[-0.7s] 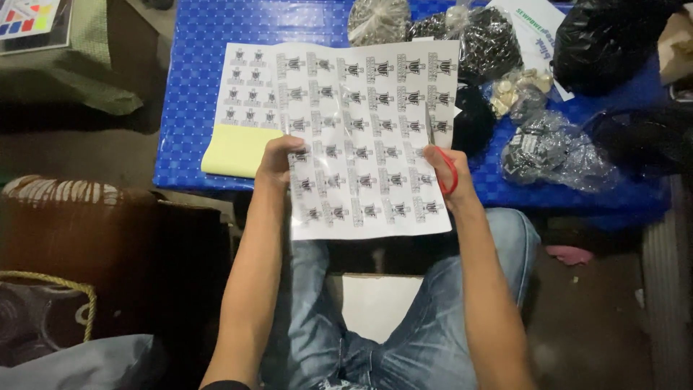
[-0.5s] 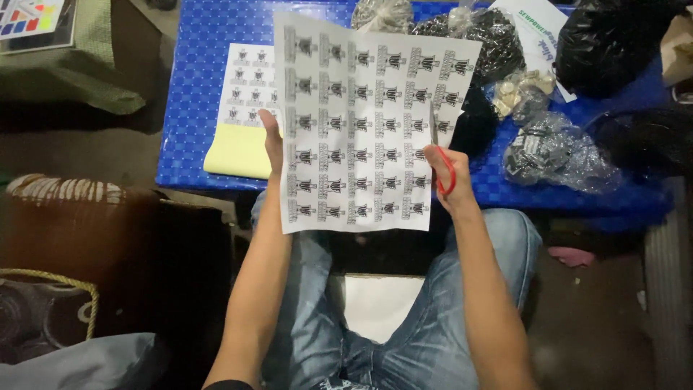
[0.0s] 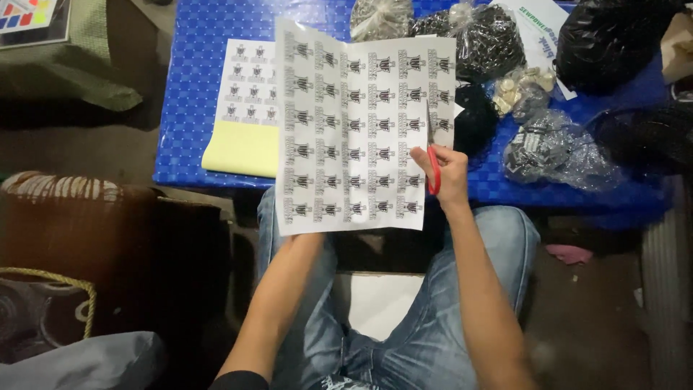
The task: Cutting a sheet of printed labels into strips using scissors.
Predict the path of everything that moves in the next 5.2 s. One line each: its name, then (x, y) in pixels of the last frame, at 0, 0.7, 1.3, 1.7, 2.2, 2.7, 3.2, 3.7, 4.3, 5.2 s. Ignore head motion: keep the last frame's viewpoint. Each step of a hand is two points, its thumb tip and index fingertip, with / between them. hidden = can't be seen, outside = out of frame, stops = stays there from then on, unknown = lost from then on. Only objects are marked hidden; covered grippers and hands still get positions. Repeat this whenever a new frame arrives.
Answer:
white printed label sheet: (360, 132) (367, 128) (391, 106) (388, 108) (390, 109) (390, 111) (390, 115) (387, 114) (387, 119) (385, 123)
red-handled scissors: (431, 149) (438, 152) (456, 138) (453, 135) (455, 132) (457, 127) (460, 122) (457, 120) (458, 118) (457, 110)
left hand: (312, 187)/(316, 161) (369, 189)/(371, 157) (397, 189)/(392, 171) (407, 175)/(392, 195) (411, 178)/(391, 184) (408, 175)/(393, 179) (410, 179)/(394, 188) (402, 190)/(388, 186) (404, 196)/(388, 190) (400, 193)/(384, 191)
right hand: (408, 150)/(421, 173) (418, 147)/(429, 173) (433, 131)/(445, 161) (430, 127)/(443, 161) (432, 125)/(443, 160) (429, 119)/(441, 156) (436, 116)/(447, 150) (436, 111)/(446, 146) (433, 108)/(445, 144) (435, 102)/(448, 136)

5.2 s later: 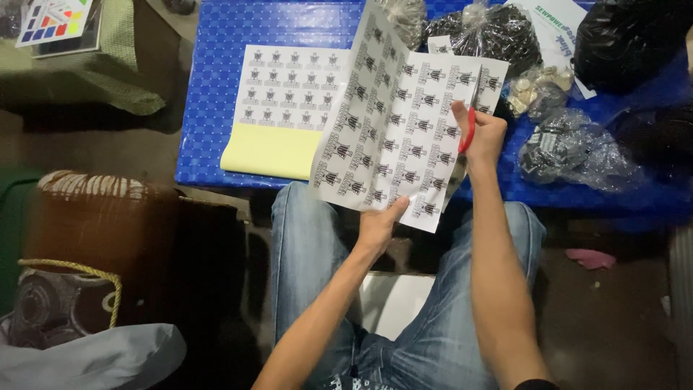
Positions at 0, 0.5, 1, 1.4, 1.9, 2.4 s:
white printed label sheet: (398, 125) (394, 124) (391, 125) (389, 128) (375, 119) (310, 87)
red-handled scissors: (472, 110) (473, 100) (470, 96) (471, 96) (455, 103) (479, 92)
narrow strip of printed labels: hidden hidden hidden (469, 147) (451, 164) (452, 136)
left hand: (413, 193)/(397, 191) (413, 190)/(394, 183) (412, 188)/(393, 179) (410, 190)/(391, 179) (397, 183)/(380, 173) (278, 132)/(278, 142)
right hand: (449, 103)/(462, 137) (452, 88)/(463, 126) (451, 83)/(461, 122) (450, 88)/(461, 120) (418, 109)/(438, 106) (462, 88)/(469, 88)

